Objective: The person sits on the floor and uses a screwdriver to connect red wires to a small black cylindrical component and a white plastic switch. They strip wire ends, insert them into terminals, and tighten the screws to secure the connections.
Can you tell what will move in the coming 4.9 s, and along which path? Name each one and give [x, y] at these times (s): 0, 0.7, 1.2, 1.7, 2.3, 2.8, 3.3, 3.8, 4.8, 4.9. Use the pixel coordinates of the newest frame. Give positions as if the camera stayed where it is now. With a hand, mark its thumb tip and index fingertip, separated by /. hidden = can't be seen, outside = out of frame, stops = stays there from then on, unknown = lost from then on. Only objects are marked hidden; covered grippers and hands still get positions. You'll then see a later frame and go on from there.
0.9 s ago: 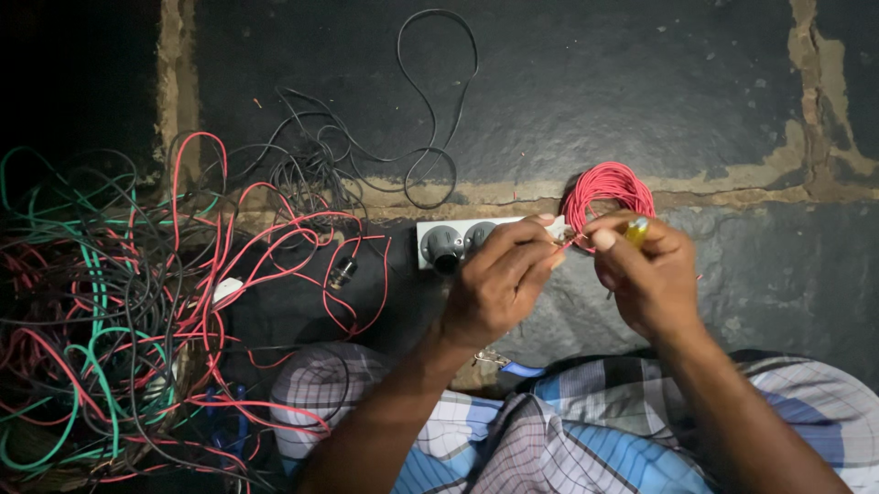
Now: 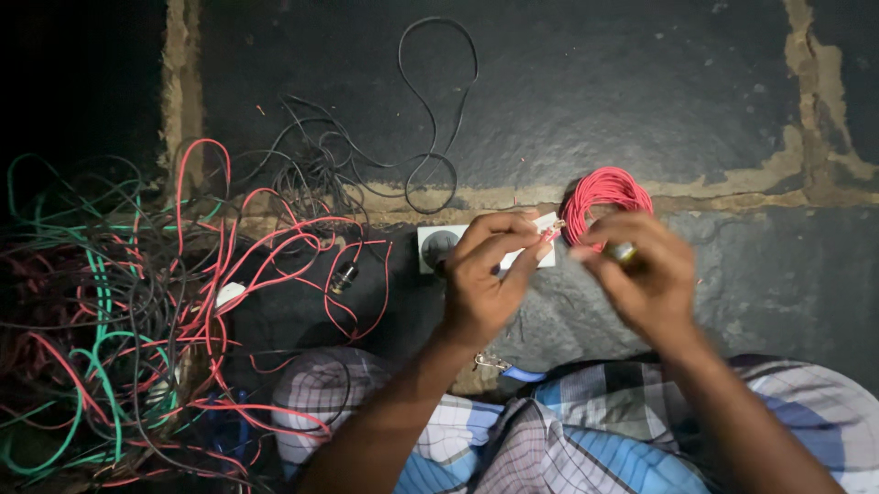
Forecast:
white plastic switch: [548, 225] [555, 241] [557, 245] [558, 245] [562, 239] [566, 229] [559, 229] [566, 233] [558, 231] [557, 231]
yellow-handled screwdriver: [622, 252] [602, 267] [597, 272] [587, 278] [582, 285] [574, 291] [580, 297] [620, 240] [614, 253] [612, 251]
short red wire piece: [548, 236] [574, 245] [576, 245] [576, 245] [576, 246] [576, 244] [573, 242] [567, 260] [554, 258] [553, 258]
right hand: [579, 253]/[588, 237] [570, 252]/[579, 233] [582, 258]/[604, 256] [576, 269]/[595, 264] [574, 284]/[591, 263] [577, 271]/[563, 250] [572, 274]/[562, 253] [582, 243]/[587, 221] [576, 246]/[576, 237] [577, 246]/[577, 238]

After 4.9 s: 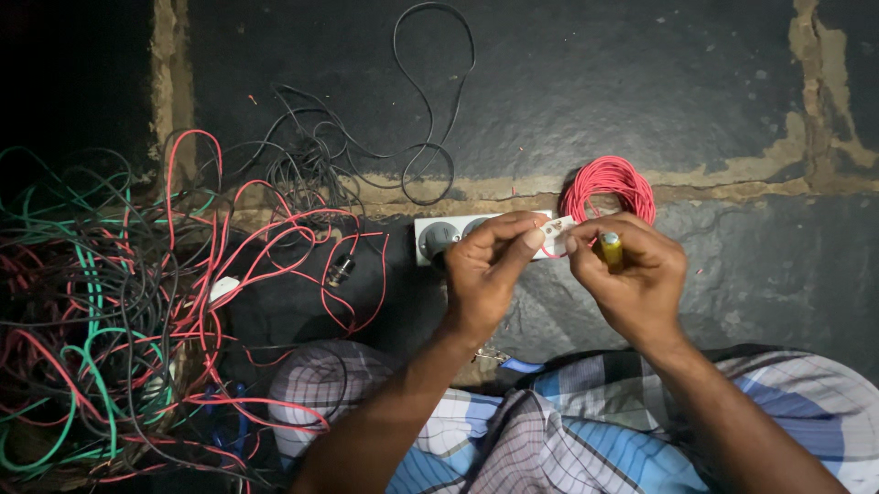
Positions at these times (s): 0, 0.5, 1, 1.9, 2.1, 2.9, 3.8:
white plastic switch: [556, 226] [560, 228] [565, 226] [568, 261] [569, 258] [556, 243] [541, 229]
yellow-handled screwdriver: [611, 247] [612, 244] [620, 248] [619, 258] [618, 251] [608, 238] [578, 220]
short red wire piece: [552, 254] [558, 257] [567, 258] [565, 280] [563, 279] [560, 256] hidden
left hand: [534, 240]/[538, 223] [540, 244]/[542, 228] [554, 253]/[549, 239] [550, 266]/[558, 254] [551, 266]/[557, 253] [541, 253]/[547, 232] [539, 234]/[526, 227]
right hand: [576, 242]/[576, 233] [587, 244]/[578, 233] [579, 240]/[583, 234] [584, 287]/[573, 249] [583, 276]/[578, 244] [572, 245]/[572, 225] [558, 219]/[564, 218]

